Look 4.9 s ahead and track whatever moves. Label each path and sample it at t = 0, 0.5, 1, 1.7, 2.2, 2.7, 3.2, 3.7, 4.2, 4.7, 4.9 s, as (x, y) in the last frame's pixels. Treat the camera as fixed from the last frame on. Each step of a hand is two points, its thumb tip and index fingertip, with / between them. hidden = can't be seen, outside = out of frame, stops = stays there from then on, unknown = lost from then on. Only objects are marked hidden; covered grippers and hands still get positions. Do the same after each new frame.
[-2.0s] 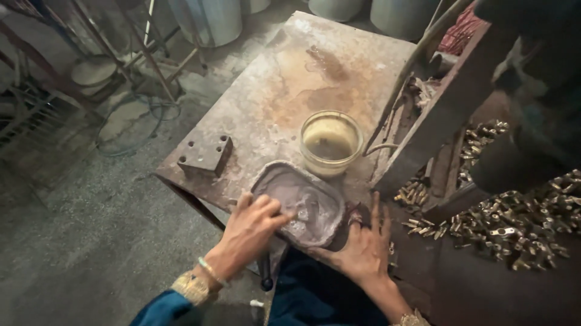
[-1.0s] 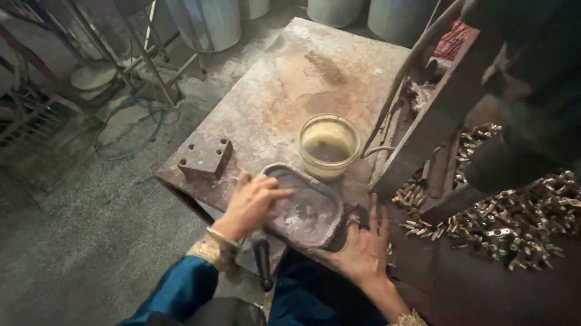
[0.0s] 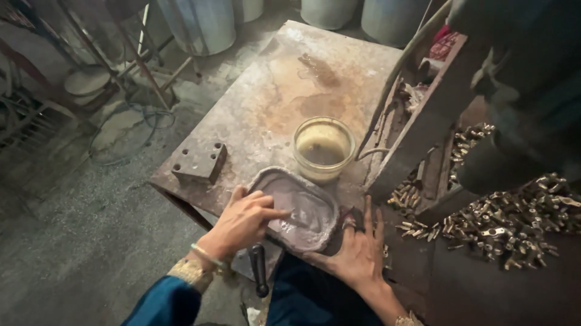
flat metal strip: (276, 217) (259, 237) (256, 238) (259, 233) (256, 234) (284, 193) (292, 199) stops
brass valve body: hidden hidden hidden hidden hidden hidden (418, 251) (432, 260) (439, 206) stops
left hand: (265, 222)/(288, 213) (255, 247)/(279, 228) (258, 252)/(276, 225) (257, 244)/(280, 233) (250, 252)/(274, 226) (299, 218)/(312, 187) (384, 241)/(390, 211) (389, 280)/(399, 215) (380, 259)/(394, 216) (414, 270)/(416, 221) (414, 256)/(424, 231)
right hand: (304, 256)/(347, 205) (305, 255)/(347, 205) (307, 255)/(352, 208) (306, 257)/(350, 208) (309, 257)/(350, 208) (360, 234)/(370, 218) (421, 262)/(423, 244) (434, 272)/(429, 260) (437, 220)/(429, 214) (435, 217)/(427, 207) (438, 217)/(430, 207)

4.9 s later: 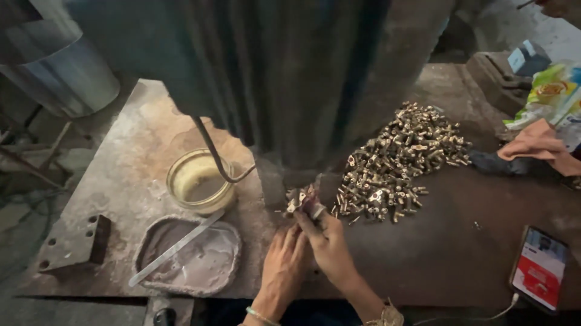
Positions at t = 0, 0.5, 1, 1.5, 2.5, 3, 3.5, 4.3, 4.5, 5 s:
small brass pin: hidden hidden hidden hidden hidden (240, 263) (284, 269) (278, 235) (270, 253) (254, 204)
left hand: (308, 253)/(306, 228) (329, 235)/(318, 222) (340, 277)/(339, 250) (299, 258)/(300, 244) (210, 271)/(215, 265) (232, 277)/(233, 268) (287, 279)/(283, 271) (283, 251)/(278, 241) (275, 266)/(269, 252) (261, 229)/(236, 200)

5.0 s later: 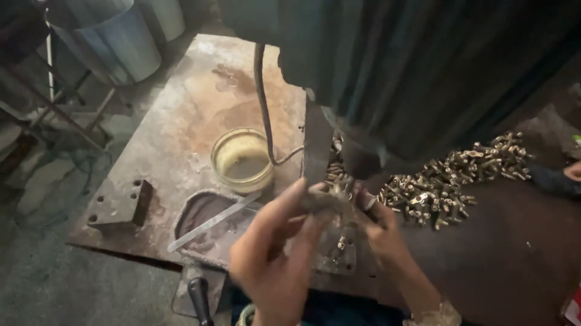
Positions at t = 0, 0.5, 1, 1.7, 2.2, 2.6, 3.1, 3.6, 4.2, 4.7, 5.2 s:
brass valve body: (341, 244) (341, 244) (343, 231) (348, 234) (352, 197) (344, 196) (347, 193) (339, 189) (342, 191) (346, 190) (348, 192)
brass valve body: hidden hidden hidden hidden hidden hidden hidden hidden hidden (375, 283) (360, 265)
left hand: (320, 215)/(299, 181) (321, 208)/(309, 178) (326, 228)/(325, 211) (337, 243)/(332, 224) (348, 206)/(322, 187) (343, 208)/(318, 186) (343, 242)/(342, 219) (404, 225)/(381, 204) (383, 259)/(377, 250) (363, 282)/(367, 275) (333, 258)/(334, 234)
right hand: (352, 210)/(346, 193) (352, 210)/(346, 200) (353, 248)/(349, 231) (359, 250)/(356, 224) (354, 205)/(348, 195) (345, 212)/(340, 201) (349, 208)/(343, 191) (340, 200)/(335, 191) (325, 198)/(329, 190) (327, 207)/(323, 200) (325, 207)/(319, 196)

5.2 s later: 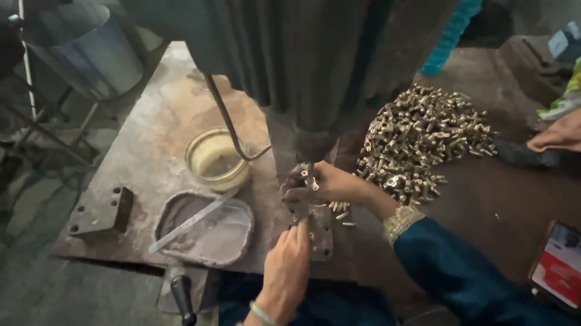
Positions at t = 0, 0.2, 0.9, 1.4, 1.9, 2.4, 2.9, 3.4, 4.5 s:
brass valve body: (330, 252) (324, 246) (307, 228) (307, 228) (307, 228) (307, 228) (307, 228) (317, 211) (319, 205)
small brass pin: hidden hidden hidden (234, 232) (290, 240) (285, 232) (280, 225) hidden hidden
left hand: (304, 248)/(304, 224) (336, 235)/(342, 221) (222, 241)/(224, 236) (227, 235)/(227, 229) (287, 256)/(284, 246) (289, 236)/(282, 229) (282, 236)/(277, 221) (282, 216)/(283, 202) (312, 214)/(302, 193)
right hand: (289, 198)/(285, 188) (288, 197)/(283, 188) (289, 174)/(292, 170) (290, 172)/(291, 173) (286, 174)/(288, 170) (283, 179)/(281, 173) (288, 179)/(289, 175) (308, 214)/(303, 193) (312, 209)/(308, 200)

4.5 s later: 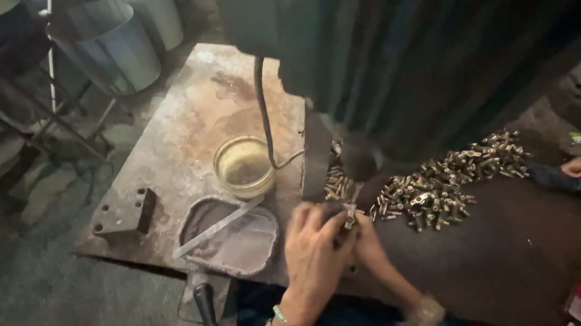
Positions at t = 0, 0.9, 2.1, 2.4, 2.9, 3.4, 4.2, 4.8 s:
brass valve body: (350, 218) (341, 191) (347, 198) (348, 194) (350, 191) (345, 192) (349, 192) (349, 196)
small brass pin: hidden hidden hidden hidden (265, 238) (329, 263) (320, 232) (313, 203)
left hand: (353, 230)/(343, 207) (414, 241)/(418, 229) (374, 293)/(368, 276) (253, 248)/(257, 239) (258, 240)/(257, 232) (326, 274)/(322, 267) (314, 247)/(317, 234) (314, 220)/(299, 190)
right hand: (341, 221)/(338, 212) (319, 183)/(328, 203) (325, 190)/(326, 184) (325, 187)/(325, 188) (328, 188)/(325, 187) (321, 188)/(319, 187) (326, 184)/(323, 184) (328, 199)/(326, 193)

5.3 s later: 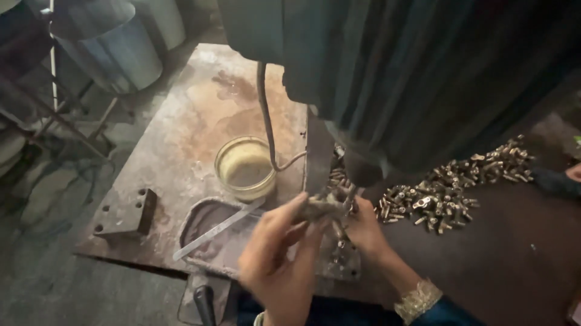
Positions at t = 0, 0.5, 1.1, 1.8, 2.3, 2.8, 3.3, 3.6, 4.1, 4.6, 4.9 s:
brass valve body: (340, 245) (360, 224) (337, 250) (345, 206) (345, 200) (338, 197) (337, 203) (342, 198) (344, 200) (341, 202) (338, 201)
small brass pin: hidden hidden hidden hidden hidden hidden hidden hidden (266, 245) (327, 268) hidden
left hand: (320, 229)/(306, 201) (324, 240)/(325, 226) (253, 191)/(251, 177) (343, 272)/(334, 253) (410, 225)/(417, 216) (394, 246)/(382, 230) (346, 297)/(350, 278) (252, 246)/(257, 238) (257, 251)/(258, 242) (324, 280)/(323, 269) (324, 268)/(318, 256)
right hand: (330, 216)/(327, 203) (348, 229)/(350, 213) (350, 253)/(348, 241) (347, 217)/(339, 206) (344, 216)/(339, 205) (344, 216)/(347, 203) (343, 216)/(336, 203) (346, 211)/(337, 207) (350, 215)/(342, 206) (345, 214)/(337, 202) (345, 211)/(339, 202)

